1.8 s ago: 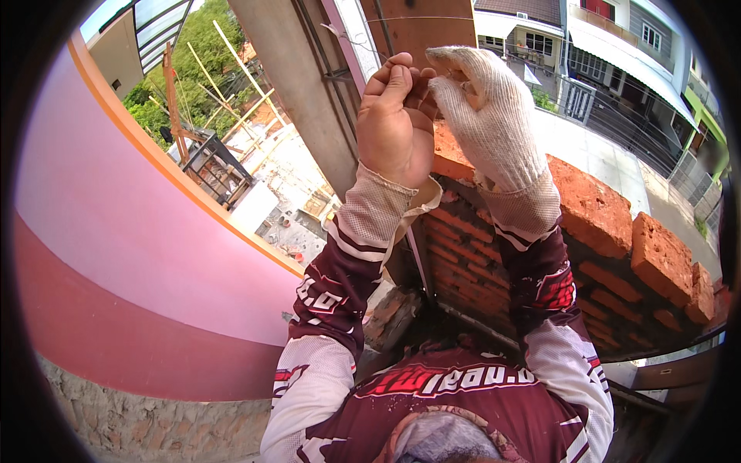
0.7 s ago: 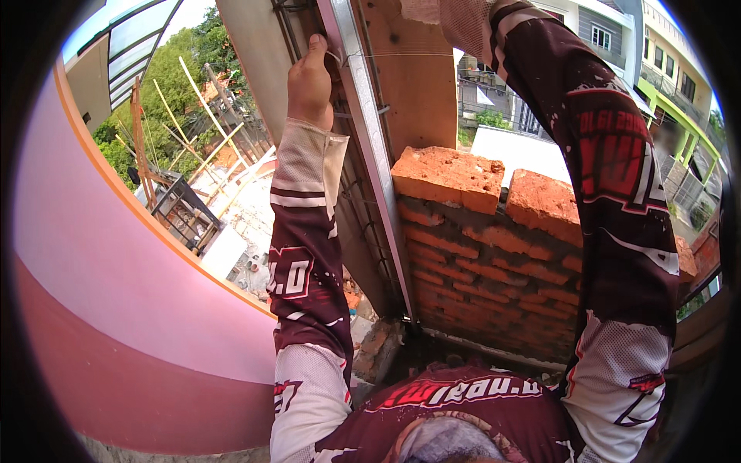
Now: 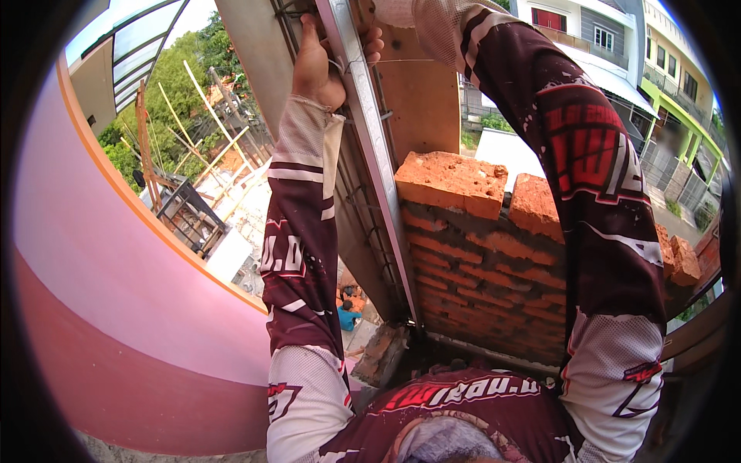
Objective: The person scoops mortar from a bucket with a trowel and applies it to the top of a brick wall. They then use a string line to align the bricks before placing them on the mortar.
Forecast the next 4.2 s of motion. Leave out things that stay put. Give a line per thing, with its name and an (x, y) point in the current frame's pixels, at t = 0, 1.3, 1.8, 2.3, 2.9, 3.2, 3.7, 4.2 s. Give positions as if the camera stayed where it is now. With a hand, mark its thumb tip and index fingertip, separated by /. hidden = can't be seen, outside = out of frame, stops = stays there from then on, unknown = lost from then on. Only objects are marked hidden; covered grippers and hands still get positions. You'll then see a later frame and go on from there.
left hand: (295, 18)/(365, 24) (323, 22)/(352, 16) (334, 33)/(348, 23) (318, 40)/(321, 41) (336, 48)/(333, 41) (343, 49)/(337, 40) (323, 40)/(326, 43) (338, 35)/(334, 36)
right hand: (392, 7)/(392, 5) outside outside outside (364, 29)/(347, 27) (361, 36)/(355, 34) (358, 30)/(360, 28) (380, 42)/(385, 40)

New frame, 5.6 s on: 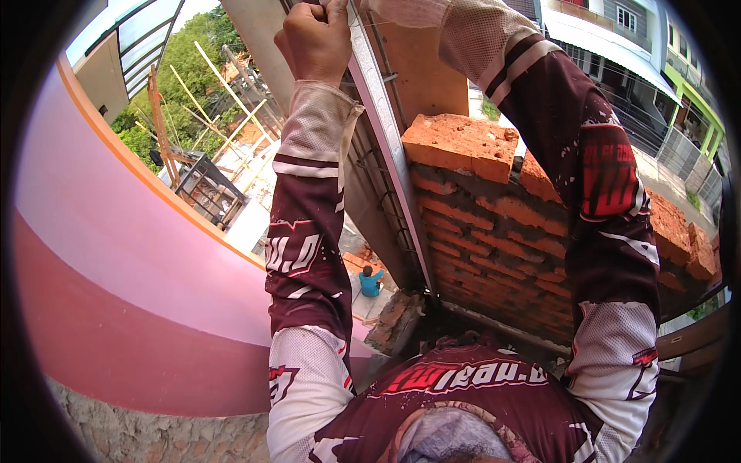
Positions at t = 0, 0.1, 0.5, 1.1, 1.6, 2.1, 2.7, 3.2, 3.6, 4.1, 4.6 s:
thin white string line: (380, 24) (380, 23) (409, 21) (412, 18) (412, 19) hidden hidden hidden hidden hidden hidden
left hand: outside/(323, 16) (340, 1)/(323, 18) (316, 13)/(328, 27) (321, 26)/(337, 22) (314, 28)/(339, 23) (358, 85)/(343, 75) (481, 260)/(485, 246) (541, 336)/(543, 336) (560, 334)/(561, 336) (541, 327)/(539, 329) (554, 336)/(576, 367)
right hand: outside/(378, 1) outside (403, 61)/(406, 56) (365, 32)/(364, 33) (378, 46)/(372, 44) (438, 182)/(443, 154) (501, 418)/(507, 418) (608, 367)/(605, 371) (700, 307)/(699, 307) (485, 422)/(480, 430) (493, 410)/(491, 415)

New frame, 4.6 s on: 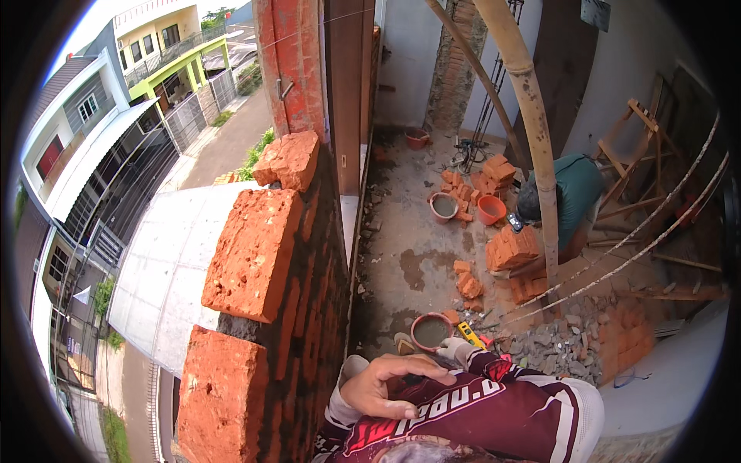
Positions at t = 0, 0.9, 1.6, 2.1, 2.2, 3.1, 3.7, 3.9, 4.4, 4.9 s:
thin white string line: (303, 30) (303, 30) (303, 30) (303, 30) (303, 30) (303, 30) (303, 30) (303, 30) (303, 30) (365, 9)
left hand: (413, 411)/(440, 373) (477, 224)/(510, 219) (420, 85)/(478, 78) (419, 68)/(453, 77) (419, 61)/(449, 74) (419, 60)/(422, 61) (407, 61)/(410, 61) (400, 45)/(402, 46) (383, 15)/(382, 16) (378, 7)/(377, 8)
right hand: (438, 352)/(440, 350) (445, 347)/(447, 346) (454, 271)/(458, 273) (444, 238)/(448, 241) (444, 231)/(448, 235) (439, 171)/(443, 177) (414, 103)/(415, 105) (410, 94)/(410, 97) (394, 21)/(394, 21) (383, 8)/(382, 8)

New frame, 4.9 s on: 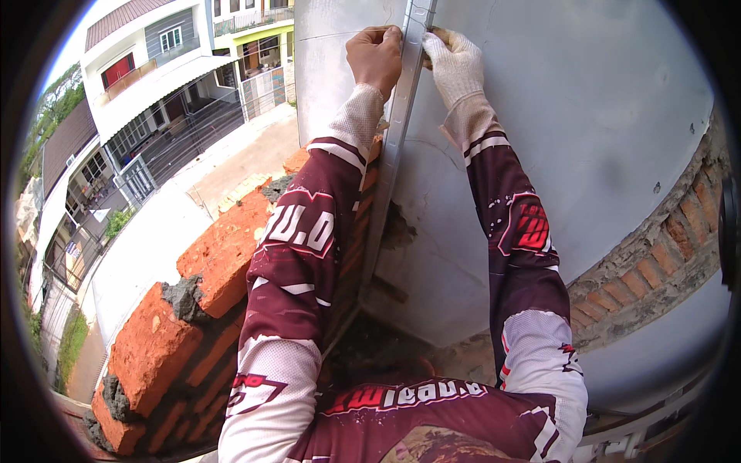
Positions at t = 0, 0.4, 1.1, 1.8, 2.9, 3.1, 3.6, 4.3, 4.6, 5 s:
left hand: (395, 27)/(396, 32) (397, 25)/(395, 29) (404, 30)/(400, 29) (396, 15)/(398, 27) (395, 26)/(402, 31) (394, 23)/(402, 28) (395, 32)/(397, 25) (402, 39)/(397, 24) (405, 75)/(395, 61) (364, 347)/(361, 343)
right hand: (424, 36)/(426, 33) (426, 29)/(427, 24) (425, 31)/(427, 22) (429, 28)/(431, 21) (425, 31)/(413, 25) (425, 30)/(413, 23) (426, 32)/(412, 24) (424, 29)/(409, 24) (438, 55)/(436, 43) (387, 254)/(379, 241)

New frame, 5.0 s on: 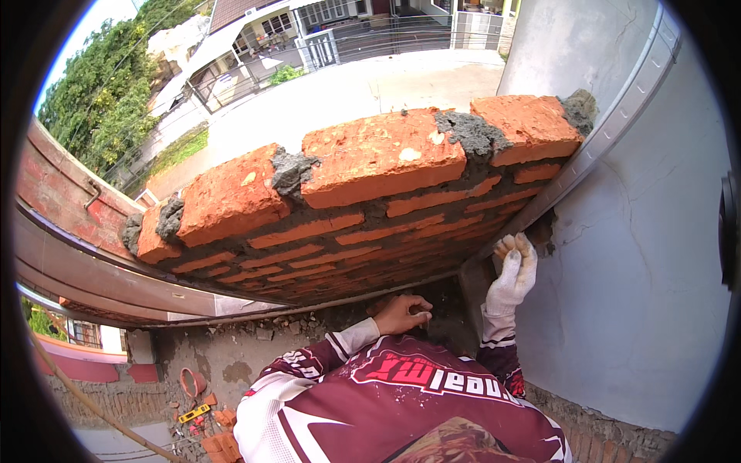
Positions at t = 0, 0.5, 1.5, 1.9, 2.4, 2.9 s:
left hand: (430, 315)/(431, 308) (387, 316)/(387, 310) (216, 455)/(214, 432) outside/(163, 455) outside/(401, 337) (439, 412)/(429, 340)
right hand: (516, 254)/(518, 236) (417, 306)/(418, 297) (362, 303)/(360, 295) (374, 313)/(373, 307) (393, 306)/(394, 302) (404, 301)/(406, 296)

